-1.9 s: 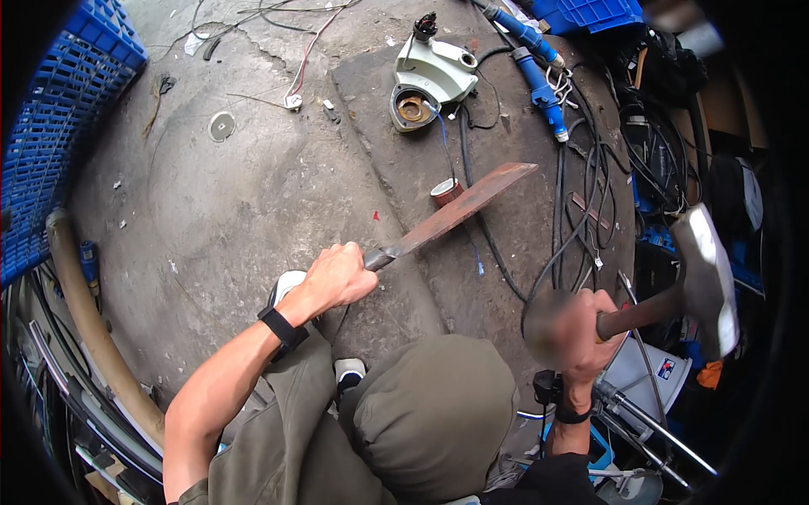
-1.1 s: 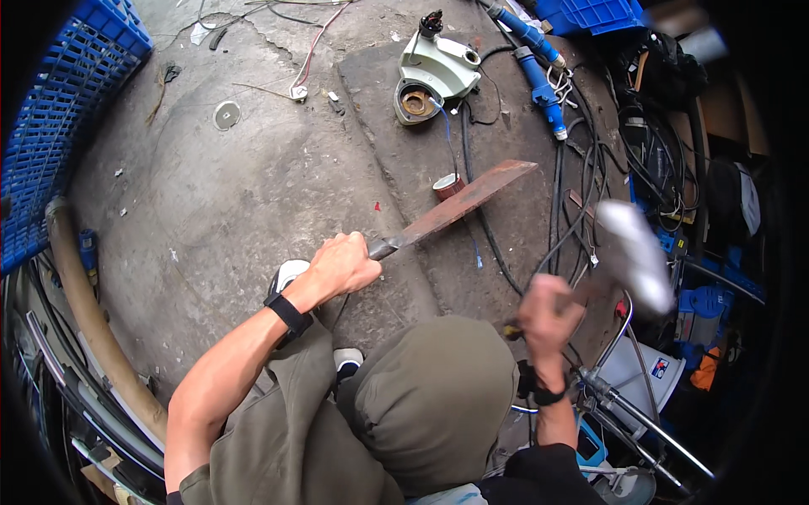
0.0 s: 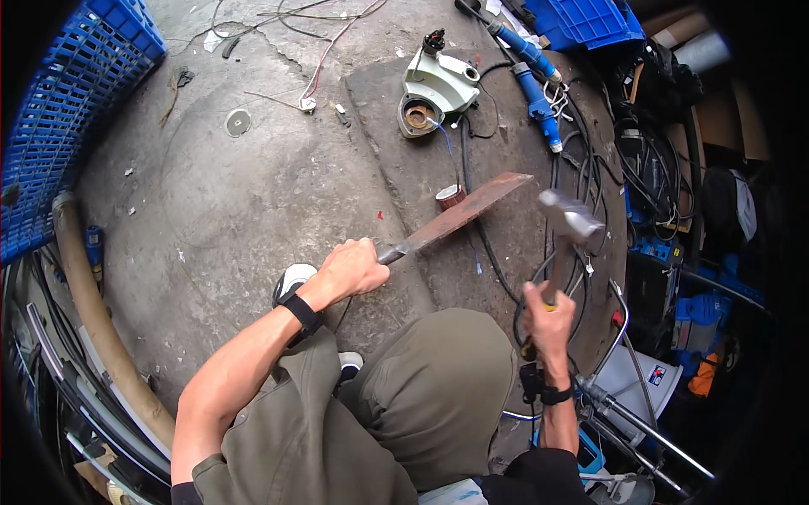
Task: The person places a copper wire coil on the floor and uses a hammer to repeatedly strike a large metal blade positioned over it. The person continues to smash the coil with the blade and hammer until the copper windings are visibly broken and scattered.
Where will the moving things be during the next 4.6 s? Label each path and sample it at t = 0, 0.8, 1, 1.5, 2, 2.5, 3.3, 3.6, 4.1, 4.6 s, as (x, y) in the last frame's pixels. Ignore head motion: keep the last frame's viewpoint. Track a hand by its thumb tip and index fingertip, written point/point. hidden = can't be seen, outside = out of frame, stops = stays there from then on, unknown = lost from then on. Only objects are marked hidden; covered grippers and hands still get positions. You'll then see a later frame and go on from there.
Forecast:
large rusty cleaver blade: (455, 218) (456, 222) (451, 222) (455, 220) (452, 216) (444, 220) (412, 188) (406, 180) (403, 179) (430, 236)
hammer with yellow-marked handle: (562, 250) (608, 264) (672, 309) (558, 263) (494, 255) (500, 298) (465, 314) (459, 312) (448, 313) (471, 312)
left hand: (372, 270)/(361, 268) (370, 271)/(360, 268) (368, 271)/(359, 267) (371, 270)/(361, 266) (370, 264)/(359, 263) (357, 267)/(336, 267) (332, 263)/(323, 250) (329, 257)/(319, 244) (327, 255)/(324, 243) (336, 265)/(324, 263)
right hand: (530, 286)/(533, 305) (564, 287)/(563, 310) (618, 286)/(607, 310) (522, 295)/(526, 312) (473, 290)/(479, 310) (474, 324)/(477, 343) (445, 338)/(446, 356) (439, 336)/(439, 355) (432, 339)/(433, 354) (451, 335)/(451, 351)

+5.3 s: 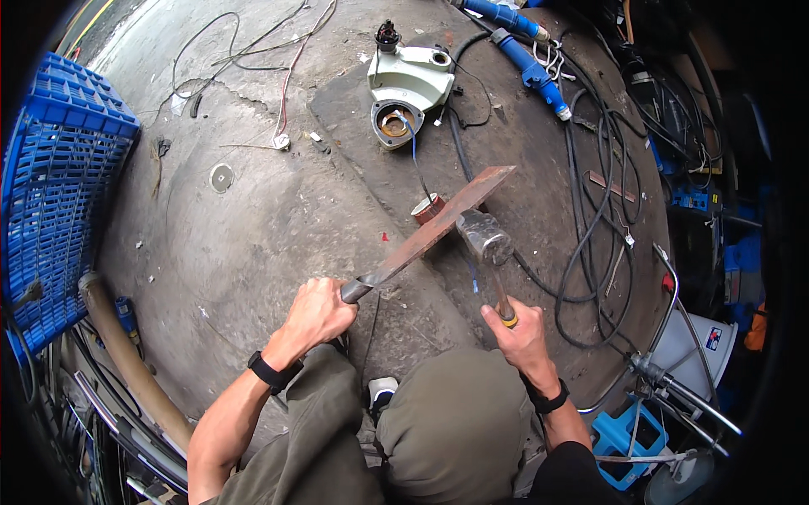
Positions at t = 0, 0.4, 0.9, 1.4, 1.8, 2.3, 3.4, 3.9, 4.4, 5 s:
hammer with yellow-marked handle: (492, 266) (482, 271) (644, 238) (517, 257) (700, 309) (635, 218) (514, 260) (753, 307) (562, 239) (508, 236)
left hand: (342, 304)/(333, 304) (335, 307)/(328, 308) (340, 302)/(333, 300) (344, 292)/(339, 291) (348, 296)/(341, 295) (342, 292)/(335, 292) (356, 305)/(348, 302) (344, 297)/(337, 297) (353, 297)/(347, 296) (361, 304)/(353, 298)
right hand: (487, 309)/(500, 319) (482, 313)/(497, 322) (571, 283)/(573, 310) (503, 304)/(514, 320) (622, 291)/(610, 301) (585, 270)/(587, 299) (496, 301)/(507, 320) (703, 269)/(688, 311) (533, 291)/(544, 312) (486, 288)/(501, 306)

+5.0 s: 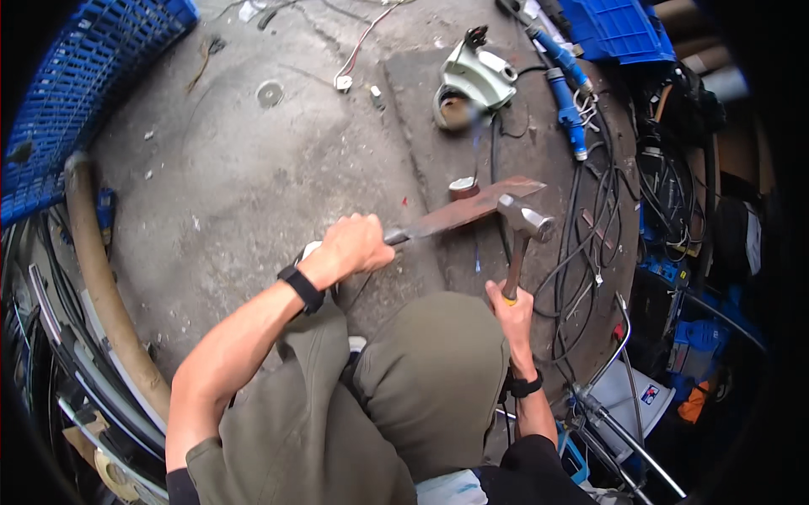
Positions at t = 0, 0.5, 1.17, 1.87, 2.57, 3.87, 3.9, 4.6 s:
large rusty cleaver blade: (460, 212) (466, 223) (468, 231) (465, 228) (467, 235) stops
hammer with yellow-marked handle: (520, 245) (644, 323) (690, 350) (681, 355) (680, 367) (657, 322) (679, 340) (529, 300)
right hand: (489, 283)/(496, 303) (593, 301)/(577, 305) (647, 312)/(632, 336) (620, 322)/(610, 343) (637, 333)/(623, 351) (606, 326)/(598, 343) (629, 331)/(620, 345) (496, 328)/(499, 345)

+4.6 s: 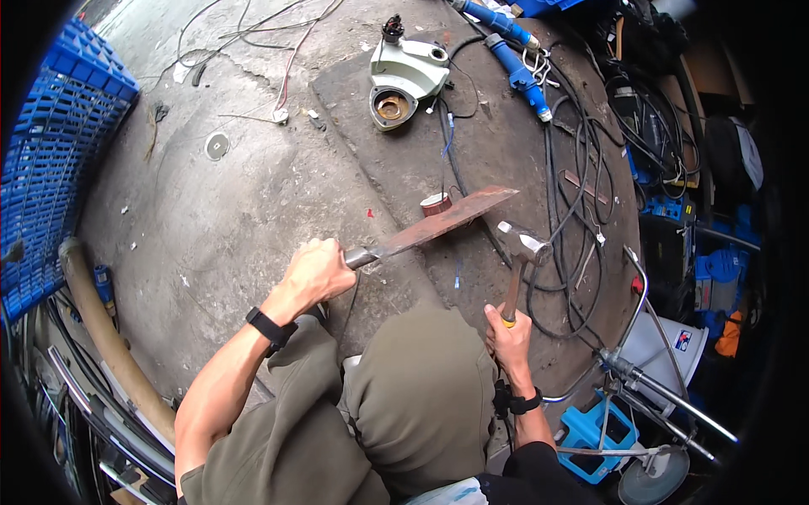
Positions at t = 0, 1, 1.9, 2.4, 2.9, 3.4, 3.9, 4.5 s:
large rusty cleaver blade: (432, 226) (397, 182) (387, 178) (385, 172) (379, 168) (391, 181) (419, 223) (425, 227)
hammer with yellow-marked handle: (517, 270) (479, 291) (467, 293) (463, 295) (460, 295) (460, 296) (492, 293) (500, 247)
copper wire coil: (436, 205) (432, 195) (425, 192) (420, 189) (417, 186) (425, 198) (434, 202) (431, 205)
left hand: (336, 265)/(333, 267) (315, 262)/(308, 249) (312, 253)/(305, 241) (310, 244)/(298, 244) (309, 239)/(295, 237) (314, 251)/(299, 254) (317, 260)/(307, 262) (331, 273)/(323, 276)
right hand: (489, 307)/(497, 324) (457, 326)/(463, 344) (447, 327)/(450, 342) (444, 328)/(447, 344) (442, 328)/(446, 345) (442, 327)/(446, 344) (468, 323)/(469, 341) (486, 290)/(492, 303)

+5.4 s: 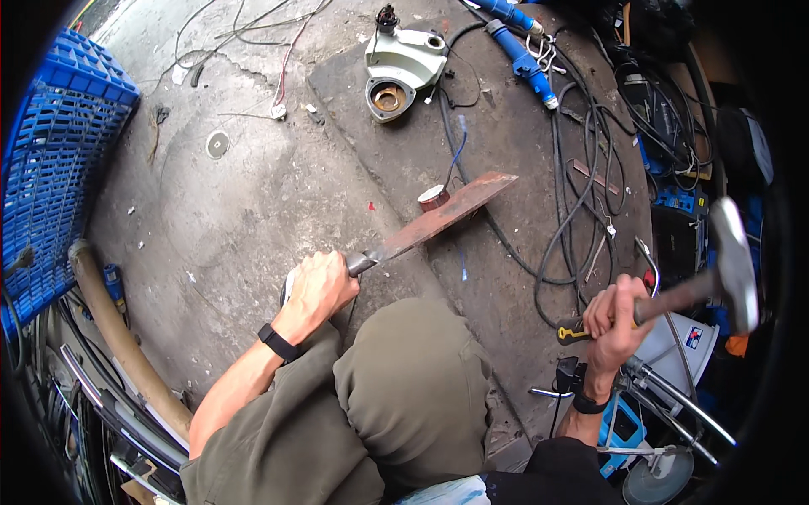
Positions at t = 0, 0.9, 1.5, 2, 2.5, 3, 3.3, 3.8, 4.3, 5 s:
hammer with yellow-marked handle: (688, 293) (528, 265) (706, 323) (522, 268) (672, 299) (549, 242) (665, 327) (604, 258) (530, 242) (525, 239)
left hand: (343, 277)/(333, 275) (351, 271)/(343, 270) (350, 272)/(341, 268) (336, 271)/(332, 270) (331, 272)/(324, 272) (345, 272)/(337, 270) (344, 275)/(336, 272) (349, 269)/(345, 269) (347, 268)/(341, 266) (356, 273)/(348, 268)
right hand: (624, 282)/(615, 305) (492, 294)/(493, 309) (657, 285)/(640, 311) (493, 299)/(498, 320) (606, 271)/(592, 298) (515, 285)/(519, 308) (602, 294)/(592, 304) (559, 284)/(558, 309) (492, 272)/(492, 288) (492, 279)/(491, 298)

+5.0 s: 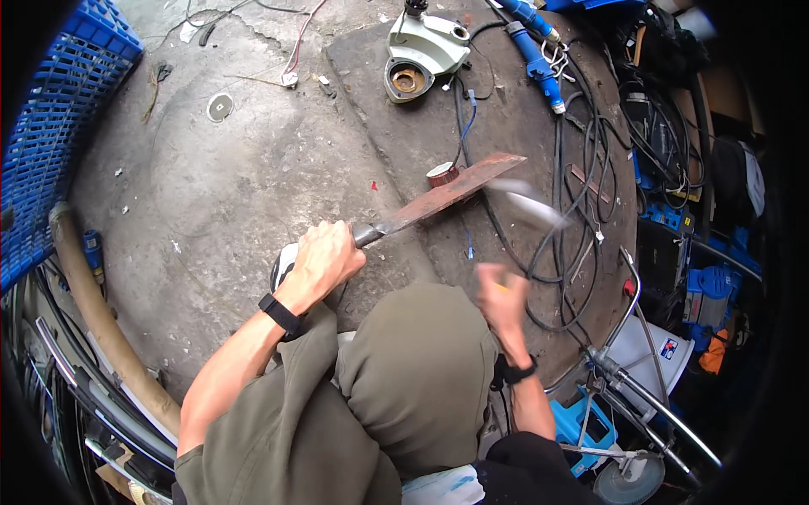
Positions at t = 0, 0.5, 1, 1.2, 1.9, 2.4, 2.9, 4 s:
large rusty cleaver blade: (440, 198) (441, 194) (445, 196) (437, 196) (436, 202) (442, 206) (436, 196) (430, 181)
hammer with yellow-marked handle: (520, 230) (705, 313) (529, 235) (691, 283) (653, 261) (485, 249) (582, 262) (540, 201)
left hand: (348, 253)/(340, 248) (347, 244)/(339, 241) (346, 244)/(337, 246) (340, 247)/(332, 245) (342, 256)/(333, 252) (348, 252)/(342, 251) (337, 240)/(330, 243) (334, 234)/(326, 228)
right hand: (485, 266)/(483, 286) (665, 274)/(649, 294) (500, 272)/(507, 292) (630, 269)/(620, 286) (595, 263)/(590, 285) (470, 278)/(477, 297) (524, 267)/(515, 279) (508, 244)/(512, 268)

